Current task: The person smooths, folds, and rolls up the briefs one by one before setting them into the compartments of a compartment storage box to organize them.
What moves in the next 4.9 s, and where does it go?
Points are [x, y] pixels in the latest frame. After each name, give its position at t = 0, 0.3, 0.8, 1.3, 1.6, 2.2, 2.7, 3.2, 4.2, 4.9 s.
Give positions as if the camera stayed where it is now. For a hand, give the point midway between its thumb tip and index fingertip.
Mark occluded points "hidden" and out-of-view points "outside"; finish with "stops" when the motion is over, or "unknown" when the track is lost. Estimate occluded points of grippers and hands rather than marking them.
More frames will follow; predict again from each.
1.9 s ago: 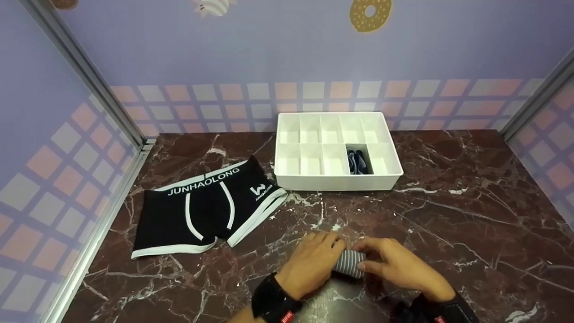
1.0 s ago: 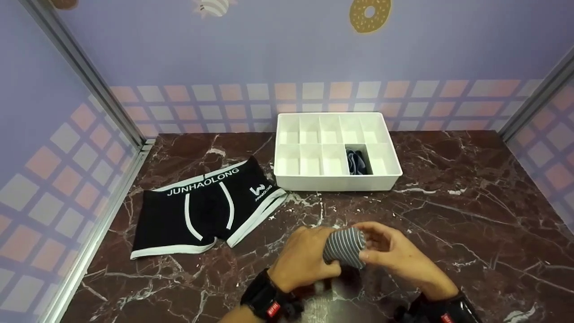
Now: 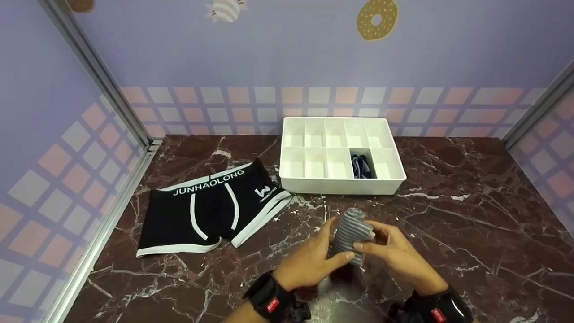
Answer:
grey striped briefs: [352, 234] [357, 202] [342, 159] [331, 157] [331, 160] [332, 160] [332, 154] [337, 166] stops
black briefs with white trim: [213, 209] [213, 209] [213, 209] [213, 209] [213, 209] [213, 209] [213, 209] [213, 209] [214, 212] [224, 231]
left hand: [339, 229] [338, 237] [339, 240] [338, 239] [338, 240] [340, 242] [329, 232] [223, 183] [177, 194] [190, 204]
right hand: [351, 231] [353, 197] [339, 156] [333, 157] [331, 151] [333, 161] [322, 159] [274, 185] [275, 211] [289, 237]

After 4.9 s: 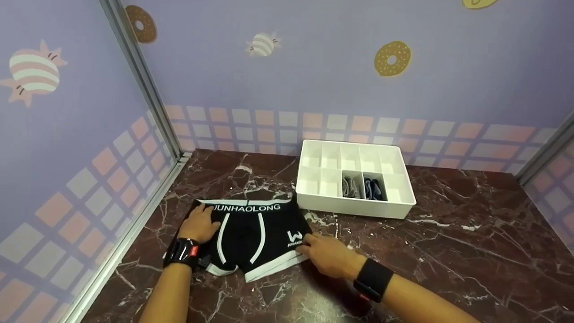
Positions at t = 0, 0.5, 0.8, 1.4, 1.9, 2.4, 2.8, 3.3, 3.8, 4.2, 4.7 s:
black briefs with white trim: [242, 237] [246, 251] [258, 252] [309, 260] [335, 267] [340, 268] [342, 267] [342, 267] [341, 265] [339, 268] [337, 269]
left hand: [213, 210] [221, 218] [230, 219] [270, 230] [291, 238] [296, 231] [291, 221] [289, 223] [296, 222] [329, 310] [314, 310]
right hand: [301, 249] [300, 250] [315, 250] [368, 257] [398, 266] [399, 260] [385, 232] [394, 242] [386, 251] [360, 265] [361, 267]

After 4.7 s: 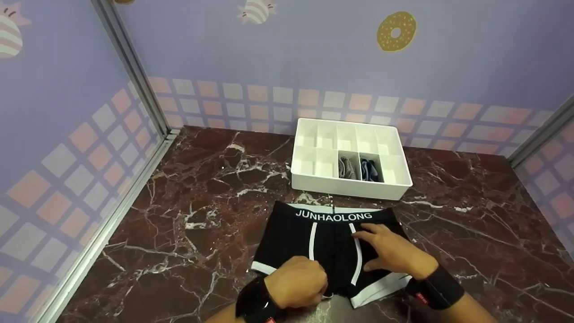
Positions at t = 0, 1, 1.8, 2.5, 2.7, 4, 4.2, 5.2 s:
black briefs with white trim: [334, 250] [332, 249] [331, 250] [331, 250] [330, 252] [333, 251] [334, 251] [375, 236]
left hand: [309, 290] [309, 288] [306, 288] [280, 263] [256, 246] [272, 247] [282, 244] [376, 243]
right hand: [355, 248] [328, 214] [329, 208] [314, 203] [288, 202] [295, 195] [304, 193] [366, 193]

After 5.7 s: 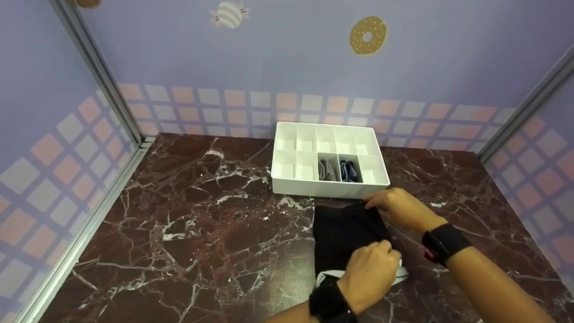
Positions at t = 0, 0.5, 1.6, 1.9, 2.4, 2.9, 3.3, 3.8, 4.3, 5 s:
black briefs with white trim: [348, 238] [354, 245] [356, 250] [356, 249] [350, 256] [352, 255] [354, 246] [354, 245] [354, 247] [348, 251]
right hand: [369, 204] [373, 212] [369, 218] [365, 218] [325, 224] [327, 220] [369, 210] [369, 215] [368, 212] [380, 232]

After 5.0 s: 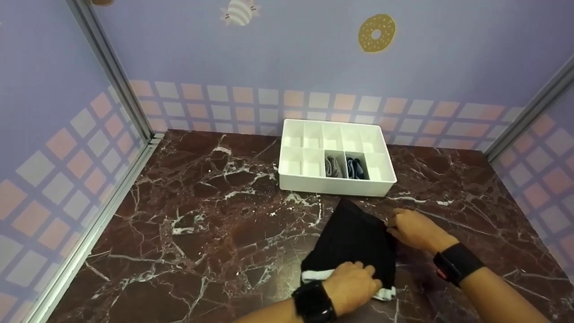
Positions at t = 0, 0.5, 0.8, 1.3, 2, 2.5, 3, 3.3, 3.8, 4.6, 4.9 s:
black briefs with white trim: [354, 247] [345, 246] [344, 245] [342, 243] [338, 248] [332, 259] [334, 253] [336, 249] [336, 244] stops
left hand: [368, 287] [328, 278] [316, 269] [299, 255] [297, 268] [295, 291] [304, 263] [308, 236] [303, 220] stops
right hand: [386, 229] [387, 254] [372, 269] [360, 282] [366, 283] [373, 288] [368, 276] [369, 256] [365, 229] [360, 224] [358, 226]

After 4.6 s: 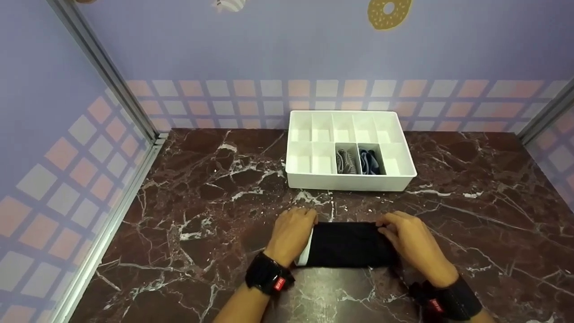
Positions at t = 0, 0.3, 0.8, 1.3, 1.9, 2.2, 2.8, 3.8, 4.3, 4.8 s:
black briefs with white trim: [347, 244] [347, 244] [347, 245] [347, 245] [345, 246] [346, 249] [344, 249] [341, 247] [341, 242] [340, 235]
left hand: [311, 218] [312, 220] [320, 232] [314, 237] [314, 249] [315, 263] [329, 294] [335, 285] [324, 277] [334, 269]
right hand: [376, 225] [374, 226] [375, 239] [372, 253] [371, 237] [367, 228] [349, 215] [355, 291] [348, 281] [347, 271]

